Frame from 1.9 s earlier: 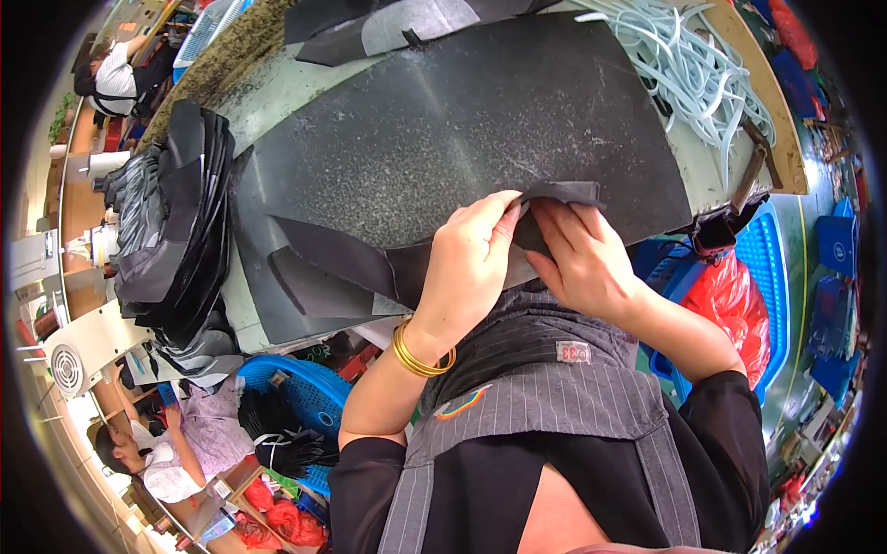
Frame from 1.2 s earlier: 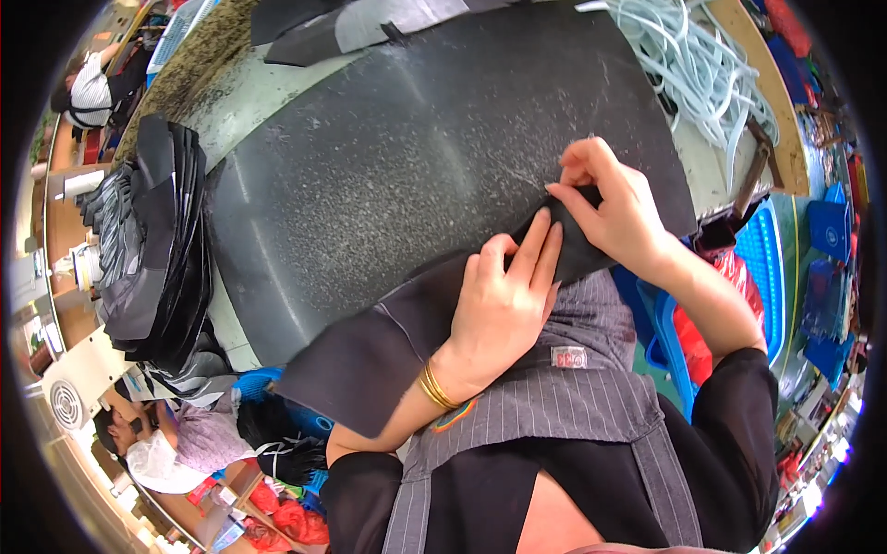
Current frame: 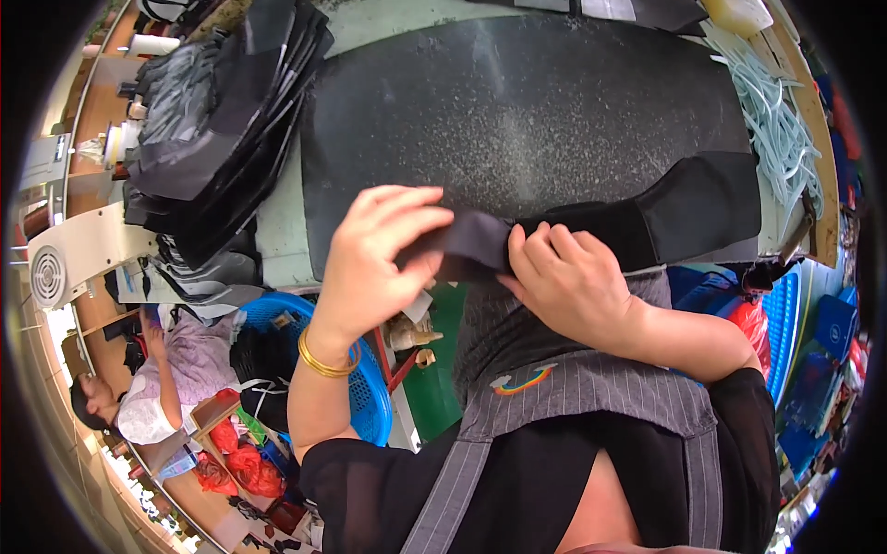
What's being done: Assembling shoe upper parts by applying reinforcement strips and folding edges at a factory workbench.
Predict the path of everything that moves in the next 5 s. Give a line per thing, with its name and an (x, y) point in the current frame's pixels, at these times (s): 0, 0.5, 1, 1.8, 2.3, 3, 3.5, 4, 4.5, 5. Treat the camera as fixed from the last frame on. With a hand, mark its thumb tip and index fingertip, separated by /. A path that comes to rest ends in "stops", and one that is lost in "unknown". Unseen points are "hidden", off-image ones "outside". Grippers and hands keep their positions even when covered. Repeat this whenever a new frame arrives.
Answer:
black shoe upper: (582, 229) (575, 241) (576, 253) (577, 256) (587, 251) (374, 79) (244, 134) (238, 144) (250, 272) (316, 363)
stack of folded black shoe uppers: (236, 132) (236, 132) (236, 132) (236, 132) (236, 132) (236, 132) (236, 132) (238, 131) (226, 285) (320, 364)
left hand: (430, 253)/(444, 207) (437, 233)/(461, 207) (437, 226)/(453, 210) (429, 228)/(448, 208) (473, 293)/(476, 247) (385, 140)/(402, 90) (237, 153)/(210, 180) (253, 173)/(196, 152) (280, 309)/(201, 328) (346, 363)/(321, 374)
right hand: (515, 285)/(515, 236) (520, 272)/(510, 224) (505, 286)/(486, 219) (496, 293)/(471, 223) (551, 296)/(535, 266) (628, 215)/(650, 191) (336, 223)/(347, 213) (257, 181)/(269, 148) (300, 309)/(291, 279) (370, 401)/(357, 373)

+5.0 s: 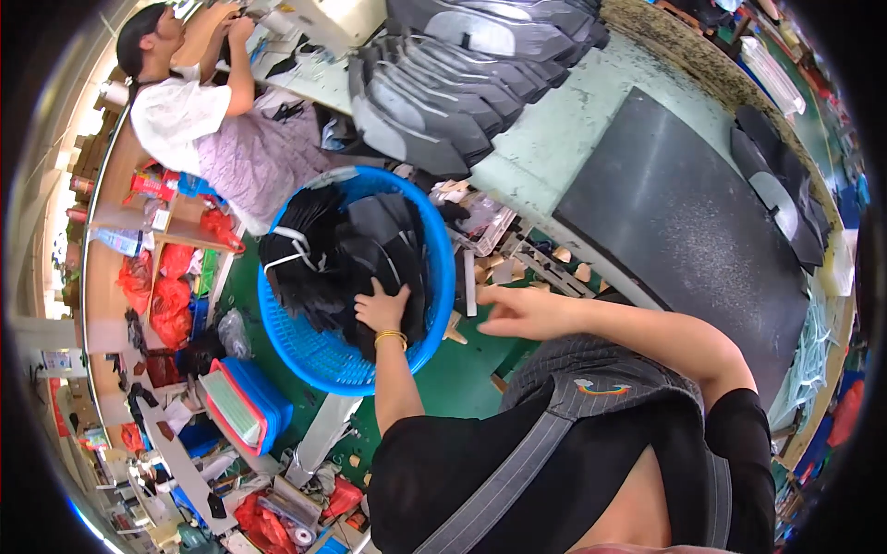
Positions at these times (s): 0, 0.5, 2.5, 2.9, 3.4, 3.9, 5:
stack of folded black shoe uppers: (381, 270) (455, 243) stops
black shoe upper with gray patch: (773, 201) (773, 201) (773, 201) (773, 201) (773, 201) (773, 201) (683, 337)
pale blue reinforcement strip: hidden hidden (824, 322) (831, 279) (840, 274) (856, 328) (702, 335)
left hand: (405, 289)/(370, 279) (608, 179)/(609, 149) (818, 342)/(819, 324) (833, 284)/(831, 286) (846, 277)/(843, 284) (845, 342)/(846, 326) (643, 330)/(668, 312)
right hand: (483, 333)/(475, 302) (806, 272)/(828, 272) (827, 326)/(828, 319) (828, 321)/(828, 318) (821, 295)/(821, 291) (857, 325)/(858, 318) (688, 306)/(695, 304)

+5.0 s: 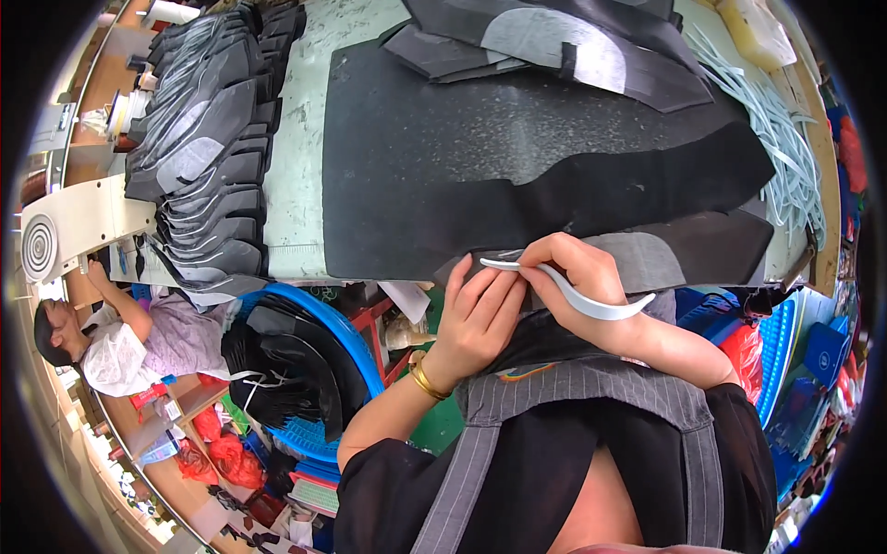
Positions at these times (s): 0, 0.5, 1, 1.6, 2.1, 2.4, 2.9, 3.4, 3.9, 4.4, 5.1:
black shoe upper with gray patch: (603, 233) (587, 228) (566, 234) (583, 220) (581, 224) (583, 221) (608, 246) (603, 252) (600, 245) (614, 252) (592, 251)
pale blue reinforcement strip: (571, 295) (575, 270) (577, 238) (589, 232) (578, 234) (589, 227) hidden hidden hidden hidden hidden
left hand: (510, 309)/(520, 280) (516, 306)/(512, 271) (585, 300)/(569, 260) (628, 312)/(628, 238) (631, 314)/(637, 231) (624, 307)/(638, 242) (564, 230)/(560, 225) (560, 270)/(575, 236) (573, 289)/(580, 271) (630, 290)/(646, 255) (661, 226)/(643, 229)
right hand: (530, 271)/(536, 265) (554, 257)/(552, 250) (604, 236)/(604, 225) (649, 226)/(655, 216) (671, 214)/(678, 213) (658, 210)/(679, 164) (631, 274)/(636, 259) (634, 284)/(620, 253) (621, 310)/(612, 291) (718, 234)/(727, 196) (684, 242)/(699, 231)

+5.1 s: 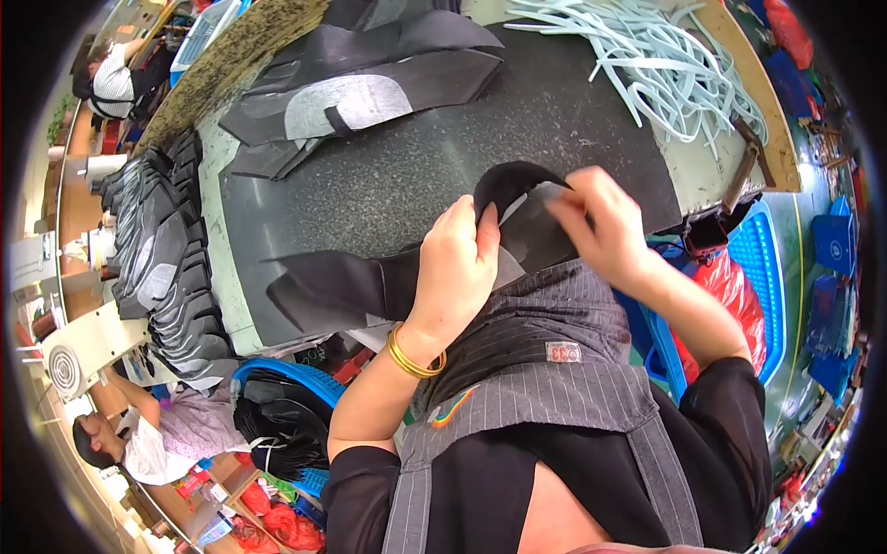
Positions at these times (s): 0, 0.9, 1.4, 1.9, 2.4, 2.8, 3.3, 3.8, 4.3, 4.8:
black shoe upper with gray patch: (423, 270) (459, 276) (460, 268) (474, 245) (479, 270) (475, 251) (472, 272) (481, 258) (470, 254) (241, 238)
left hand: (499, 215)/(479, 227) (535, 275)/(539, 225) (470, 323)/(480, 291) (338, 309)/(347, 262) (346, 272)/(343, 249) (336, 279)/(344, 252) (340, 284)/(341, 258) (321, 291)/(323, 268) (417, 341)/(418, 290) (248, 286)/(238, 274)
right hand: (543, 218)/(555, 200) (548, 181)/(561, 157) (523, 308)/(507, 237) (413, 337)/(398, 272) (417, 298)/(398, 268) (405, 296)/(381, 258) (396, 308)/(355, 265) (382, 322)/(342, 263) (467, 305)/(439, 290) (571, 69)/(575, 54)

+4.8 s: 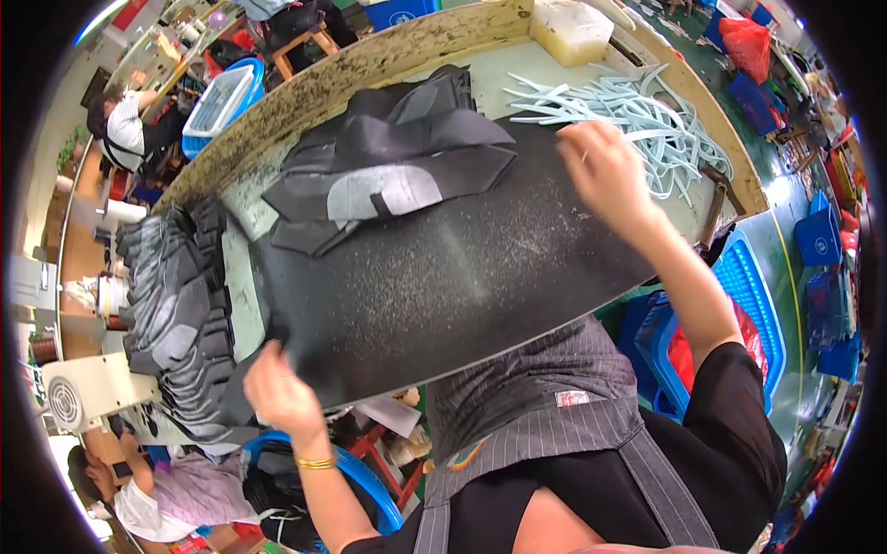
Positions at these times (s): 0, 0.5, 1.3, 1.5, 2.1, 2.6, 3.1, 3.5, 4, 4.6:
black shoe upper with gray patch: (270, 312) (245, 315) stops
black shoe upper with gray patch: (384, 180) (396, 174) (480, 309) (483, 316) (469, 330) (464, 322) (468, 326) (468, 328) (463, 330) (462, 309)
pale blue reinforcement strip: hidden (649, 117) (508, 368) (484, 389) (479, 335) (473, 324) (475, 327) (479, 327) (473, 331) (456, 315)
left hand: (285, 356)/(275, 344) (357, 213)/(367, 178) (455, 393)/(443, 360) (453, 400)/(439, 373) (471, 401)/(434, 357) (505, 379)/(478, 338) (556, 366)/(513, 309) (555, 360)/(522, 307) (536, 345)/(519, 310) (497, 365)/(497, 325)
right hand: (564, 157)/(567, 144) (650, 104)/(638, 97) (456, 353)/(456, 346) (432, 366)/(432, 360) (486, 334)/(479, 329) (505, 313)/(503, 305) (522, 277)/(526, 266) (543, 257)/(543, 250) (542, 261)/(544, 255) (503, 284)/(490, 241)

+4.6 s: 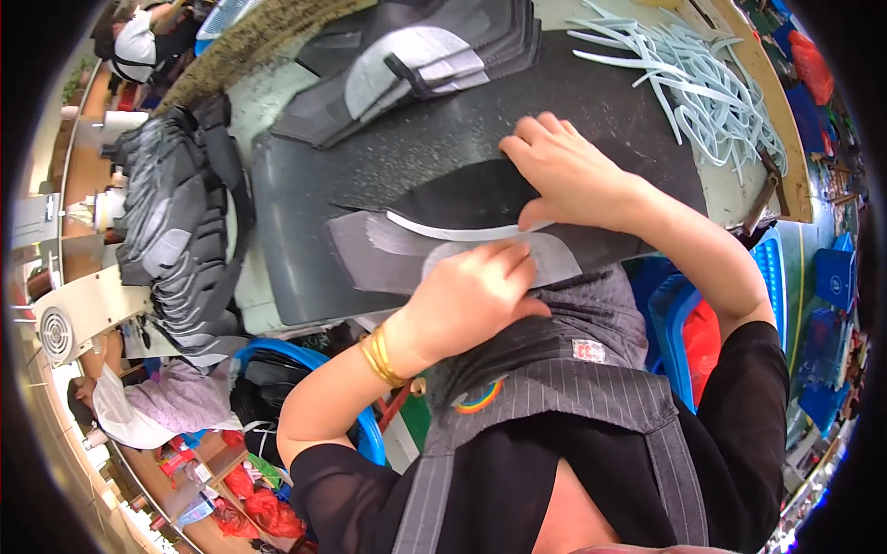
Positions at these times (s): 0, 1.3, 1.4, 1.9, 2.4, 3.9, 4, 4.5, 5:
black shoe upper with gray patch: (478, 229) (495, 247) (494, 247) (500, 251) (506, 256) (495, 273) (499, 271) (494, 244) (489, 244)
left hand: (509, 299)/(517, 254) (478, 279)/(479, 269) (478, 280)/(479, 271) (483, 304)/(484, 287) (552, 274)/(555, 244) (587, 266)/(597, 214) (591, 262)/(600, 210) (492, 318)/(503, 284) (393, 291)/(360, 251)
right hand: (529, 209)/(523, 157) (535, 289)/(514, 269) (538, 291)/(514, 274) (548, 303)/(520, 280) (631, 200)/(618, 168) (597, 187)/(602, 165) (610, 180)/(611, 161) (484, 334)/(467, 264) (453, 299)/(441, 259)

